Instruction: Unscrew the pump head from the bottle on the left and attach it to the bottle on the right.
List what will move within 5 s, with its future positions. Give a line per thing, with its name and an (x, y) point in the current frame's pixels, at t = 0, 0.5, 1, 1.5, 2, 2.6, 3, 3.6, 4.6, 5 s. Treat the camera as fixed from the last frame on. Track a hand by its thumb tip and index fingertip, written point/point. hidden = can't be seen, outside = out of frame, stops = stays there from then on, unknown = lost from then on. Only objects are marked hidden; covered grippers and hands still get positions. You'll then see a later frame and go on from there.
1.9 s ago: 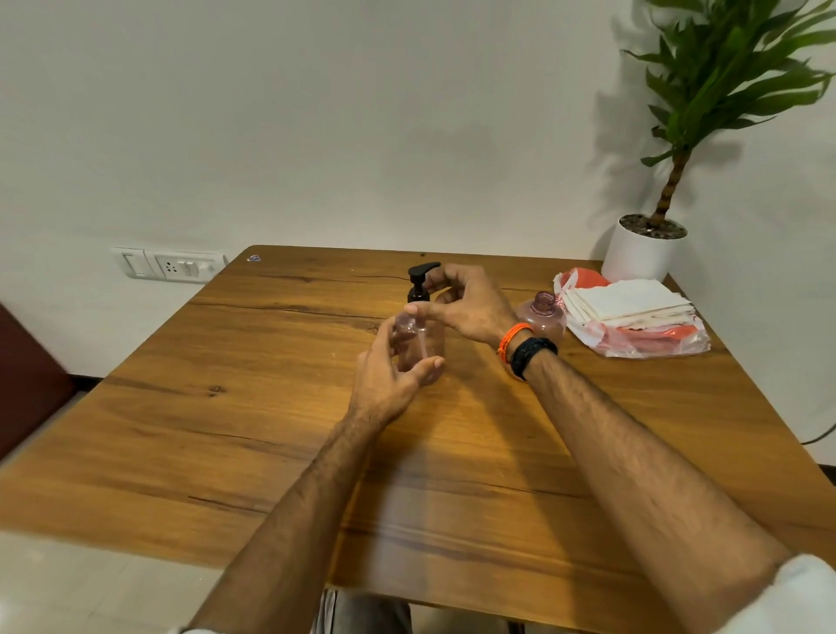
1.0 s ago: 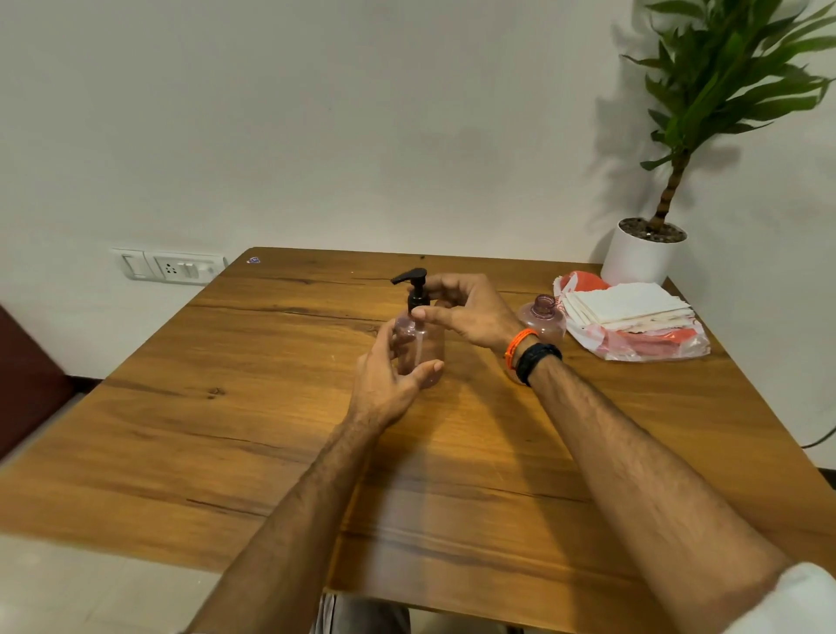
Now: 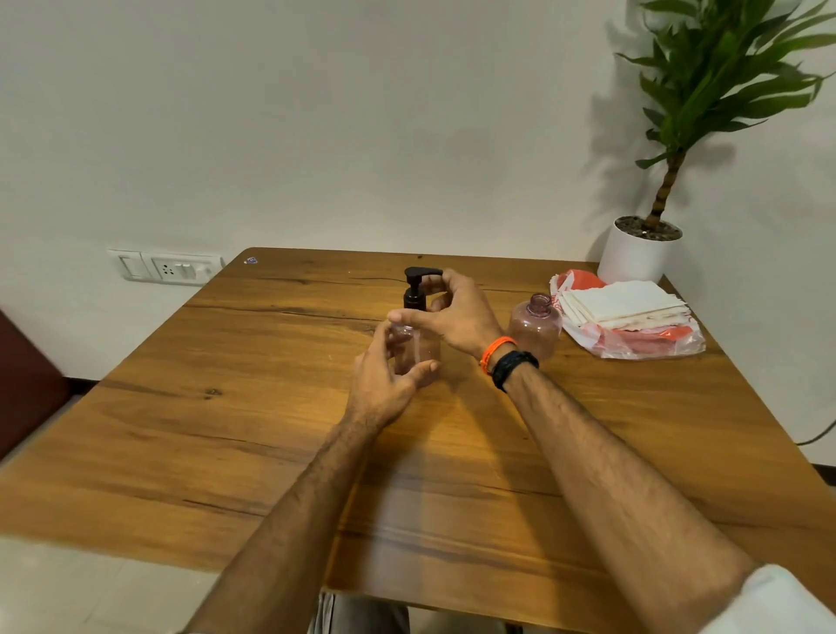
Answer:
black pump head with dip tube: (415, 289) (416, 276) (420, 242) (437, 226) (515, 154) (599, 178) (581, 187) (548, 282) stops
left hand: (437, 360)/(402, 317) (439, 361)/(403, 311) (439, 363)/(402, 312) (440, 364)/(403, 314) (466, 315)/(399, 261) (568, 346)/(508, 293) (561, 348)/(518, 301) (555, 349)/(516, 302) stops
right hand: (391, 312)/(414, 286) (413, 305)/(408, 278) (412, 269)/(412, 244) (421, 251)/(427, 226) (495, 175)/(501, 153) (579, 199)/(585, 177) (562, 208)/(569, 187) (529, 304)/(538, 284) stops

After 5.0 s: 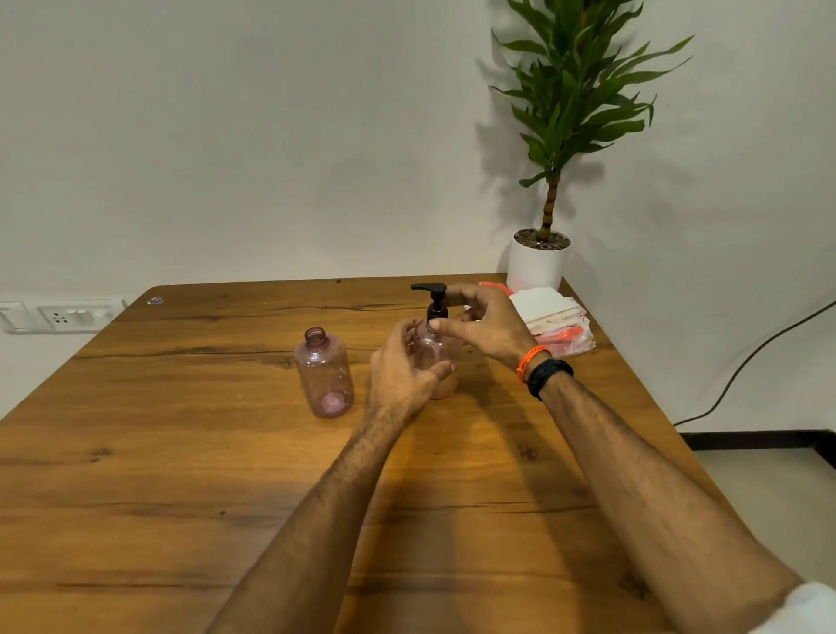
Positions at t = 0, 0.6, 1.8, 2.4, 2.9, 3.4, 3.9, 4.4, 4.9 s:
translucent purple plastic bottle: (438, 358) (438, 358) (436, 358) (437, 357) (438, 358) (436, 358) (437, 358) (438, 361) (432, 338)
left hand: (455, 363)/(419, 320) (458, 363)/(417, 320) (455, 363)/(418, 319) (457, 363)/(416, 318) (458, 363)/(418, 319) (458, 363)/(419, 322) (458, 362)/(419, 323) (448, 384)/(400, 333) (437, 378)/(406, 330)
right hand: (428, 323)/(434, 297) (429, 329)/(437, 302) (419, 325)/(431, 303) (435, 329)/(427, 305) (429, 329)/(431, 304) (427, 327)/(432, 305) (425, 328)/(437, 303) (455, 353)/(463, 325) (454, 370)/(450, 332)

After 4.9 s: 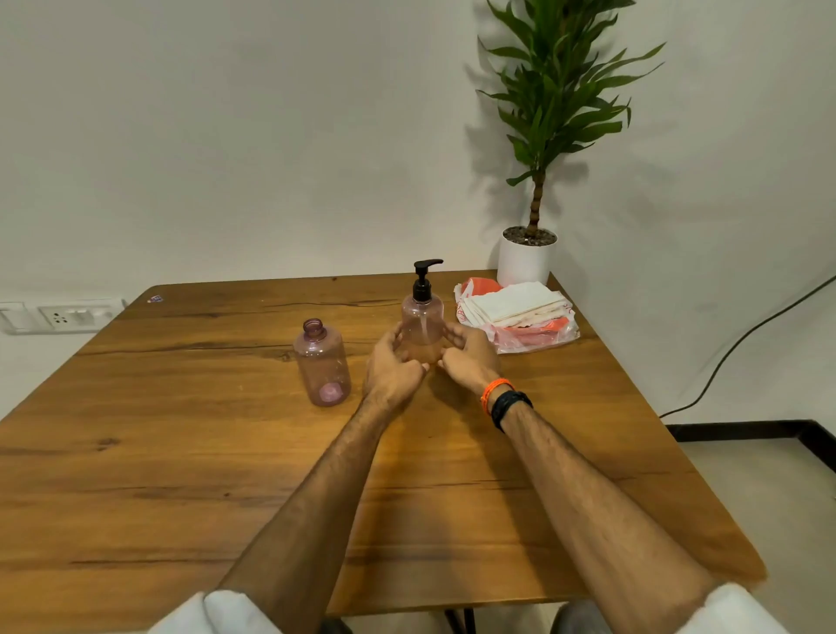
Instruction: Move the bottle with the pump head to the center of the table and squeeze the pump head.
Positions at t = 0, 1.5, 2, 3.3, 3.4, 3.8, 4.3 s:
black pump head with dip tube: (422, 281) (422, 277) (422, 277) (422, 277) (422, 277) (422, 277) (414, 312)
translucent purple plastic bottle: (323, 365) (354, 357) (580, 350) (605, 364) stops
translucent purple plastic bottle: (423, 329) (423, 324) (423, 324) (423, 324) (423, 324) (419, 320) (415, 363)
left hand: (428, 367)/(398, 322) (312, 405)/(293, 385) (536, 390)/(516, 369) (423, 368)/(402, 348) (410, 362)/(388, 344) (394, 348)/(376, 330) (407, 380)/(381, 340)
right hand: (445, 359)/(440, 324) (325, 368)/(363, 327) (554, 356)/(593, 325) (463, 344)/(478, 323) (439, 336)/(461, 313) (389, 313)/(437, 292) (407, 366)/(409, 327)

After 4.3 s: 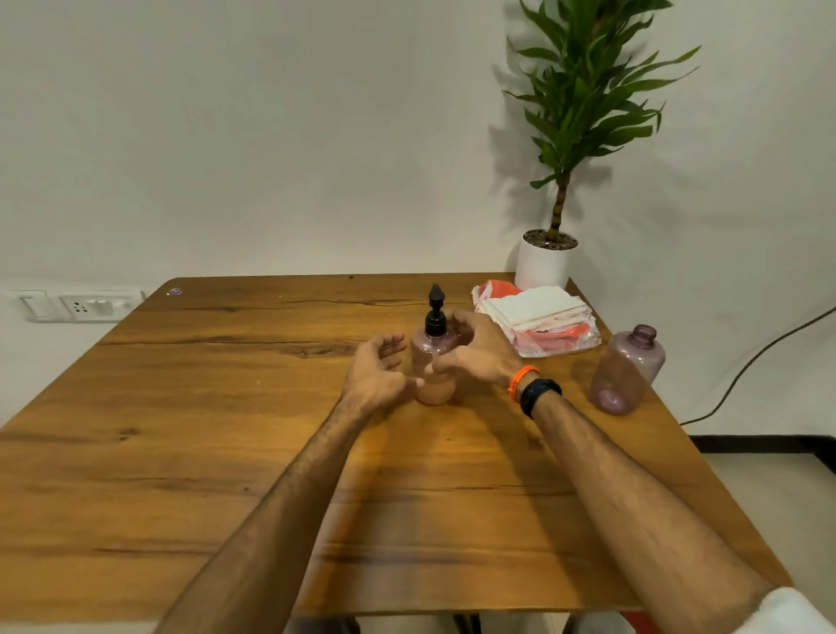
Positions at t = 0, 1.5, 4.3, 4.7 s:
left hand: (427, 381)/(400, 340) (329, 425)/(319, 403) stops

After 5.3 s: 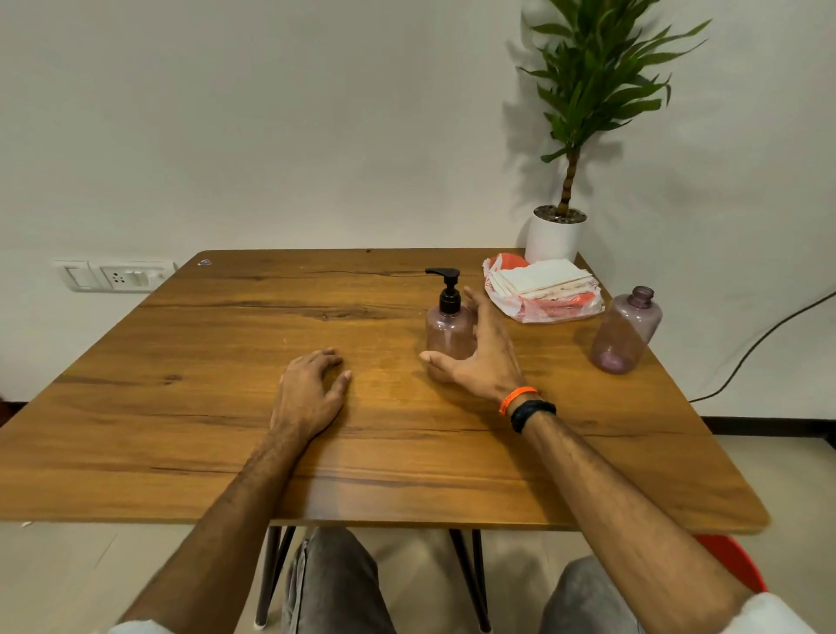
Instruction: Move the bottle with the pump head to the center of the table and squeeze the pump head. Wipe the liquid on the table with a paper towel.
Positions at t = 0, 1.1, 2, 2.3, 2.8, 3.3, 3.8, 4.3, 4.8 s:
black pump head with dip tube: (449, 293) (417, 242) stops
translucent purple plastic bottle: (451, 341) (418, 286) (422, 280) stops
white paper towel: (543, 275) (543, 275) (543, 275) (543, 275) (540, 270) (539, 264) (511, 266) (495, 281) (423, 336)
left hand: (345, 375)/(341, 359) (348, 376)/(343, 365) (502, 284)/(497, 282) (505, 288)/(506, 276) (502, 292)/(502, 280) (522, 262)/(513, 276) (520, 265)/(508, 264) (488, 311)/(474, 308) (413, 344)/(401, 343)
right hand: (420, 355)/(467, 287) (409, 305)/(441, 276) (542, 293)/(544, 277) (514, 279)/(526, 273) (519, 281)/(521, 283) (527, 269)/(527, 271) (532, 260)/(542, 272) (497, 284)/(504, 280) (424, 337)/(429, 331)

